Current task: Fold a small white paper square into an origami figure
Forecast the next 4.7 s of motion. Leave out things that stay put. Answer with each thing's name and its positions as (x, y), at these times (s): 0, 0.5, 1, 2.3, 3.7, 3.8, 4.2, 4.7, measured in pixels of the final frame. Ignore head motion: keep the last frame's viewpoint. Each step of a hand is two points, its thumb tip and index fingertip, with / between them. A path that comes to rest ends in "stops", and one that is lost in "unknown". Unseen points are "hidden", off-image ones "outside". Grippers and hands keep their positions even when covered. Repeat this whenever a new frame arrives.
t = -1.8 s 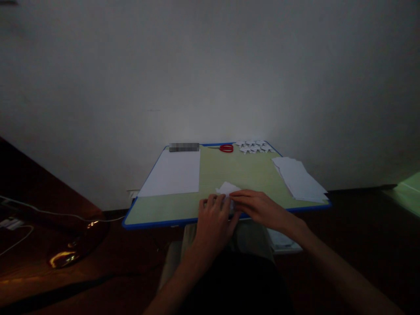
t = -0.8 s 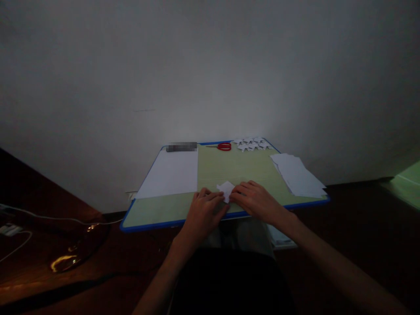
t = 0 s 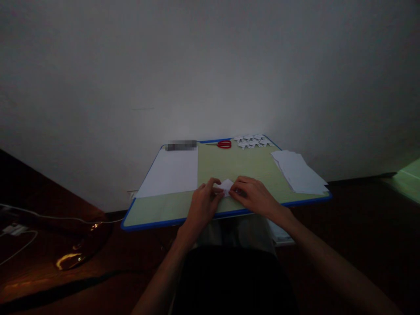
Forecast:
left hand: (222, 194)/(224, 188) (224, 193)/(229, 190) (225, 191)/(225, 195) (223, 190)/(219, 195) stops
right hand: (230, 192)/(231, 194) (239, 194)/(233, 192) (239, 191)/(239, 193) (238, 195)/(238, 196) (251, 193)/(251, 196) (253, 191)/(253, 195) (239, 197)/(240, 198) (241, 201)/(240, 193)

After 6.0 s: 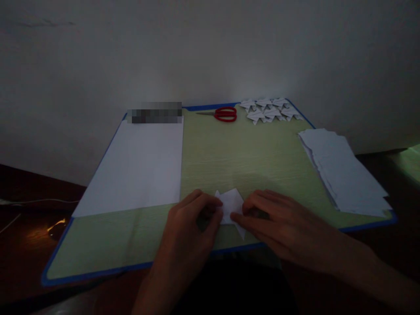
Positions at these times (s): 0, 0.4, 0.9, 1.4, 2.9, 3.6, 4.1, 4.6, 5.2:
left hand: (220, 211)/(225, 212) (215, 211)/(221, 212) (213, 210)/(222, 212) (217, 212)/(216, 217) (210, 224)/(219, 217) (214, 219)/(227, 202) (212, 224)/(229, 206) (215, 224)/(229, 209) (212, 224)/(232, 205)
right hand: (250, 226)/(229, 223) (243, 235)/(225, 225) (249, 229)/(229, 221) (272, 233)/(249, 222) (247, 210)/(234, 199) (241, 226)/(227, 211) (248, 222)/(236, 218) (248, 222)/(239, 221) (242, 215)/(241, 219)

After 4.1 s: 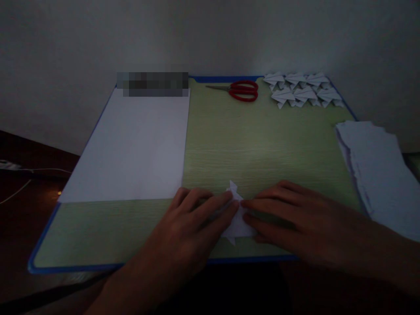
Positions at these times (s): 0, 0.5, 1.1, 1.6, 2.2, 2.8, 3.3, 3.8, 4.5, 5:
left hand: (216, 226)/(238, 208) (219, 226)/(238, 211) (216, 225)/(243, 208) (225, 225)/(244, 210) (223, 224)/(246, 211) (219, 223)/(247, 209) (225, 230)/(239, 209) (225, 227)/(244, 209) (219, 228)/(246, 216) (218, 230)/(245, 216)
right hand: (260, 230)/(245, 221) (262, 234)/(249, 227) (255, 223)/(251, 225) (252, 223)/(246, 224) (246, 225)/(236, 228) (248, 217)/(232, 221) (247, 218)/(230, 220) (247, 214)/(243, 211) (253, 216)/(242, 212) (263, 221)/(245, 212)

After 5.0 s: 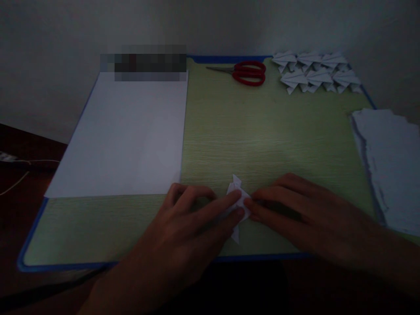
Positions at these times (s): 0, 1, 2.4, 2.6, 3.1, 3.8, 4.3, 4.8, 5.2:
left hand: (219, 227)/(248, 213) (220, 230)/(247, 213) (233, 267)/(247, 216) (234, 271)/(248, 216) (239, 278)/(247, 217) (215, 251)/(233, 236) (220, 234)/(229, 219) (217, 227)/(238, 212) (220, 217)/(246, 203)
right hand: (268, 219)/(247, 208) (263, 216)/(245, 209) (256, 211)/(246, 211) (253, 209)/(245, 208) (251, 205)/(230, 189) (249, 205)/(232, 195) (252, 207)/(232, 198) (245, 210)/(230, 201) (246, 203)/(245, 203)

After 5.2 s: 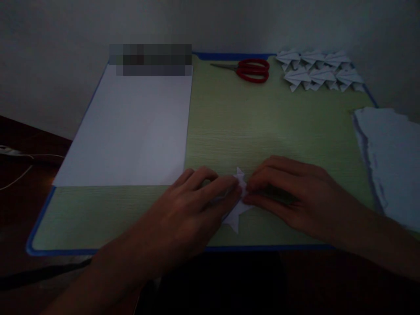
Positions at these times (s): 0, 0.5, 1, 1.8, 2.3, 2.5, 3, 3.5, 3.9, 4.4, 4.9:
left hand: (221, 208)/(247, 195) (220, 212)/(250, 197) (221, 212)/(257, 196) (220, 213)/(256, 195) (219, 213)/(254, 196) (218, 213)/(253, 195) (219, 214)/(254, 195) (219, 211)/(230, 207) (218, 213)/(229, 197) (209, 215)/(225, 189) (219, 220)/(241, 209)
right hand: (247, 195)/(246, 196) (250, 194)/(248, 200) (251, 193)/(252, 201) (253, 193)/(252, 199) (252, 193)/(252, 199) (252, 193)/(252, 198) (249, 191)/(244, 195) (248, 199)/(236, 203) stops

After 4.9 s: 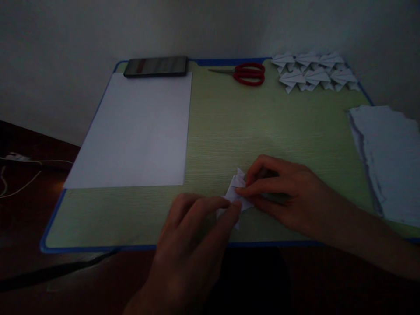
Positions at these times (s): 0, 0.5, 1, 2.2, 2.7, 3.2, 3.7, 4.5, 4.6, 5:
white folded paper origami figure: (236, 199) (239, 198) (237, 197) (235, 198) (235, 197) (241, 205) (239, 214) hidden hidden hidden
left hand: (219, 218)/(240, 206) (223, 219)/(243, 200) (219, 218)/(248, 208) (215, 223)/(238, 214) (214, 222)/(240, 214) (230, 199)/(232, 187) (245, 209)/(231, 196) unknown
right hand: (247, 196)/(234, 201) (251, 195)/(235, 197) (255, 196)/(238, 197) (246, 205)/(238, 195) (245, 193)/(241, 174) (256, 207)/(261, 191) (252, 209)/(257, 202) unknown

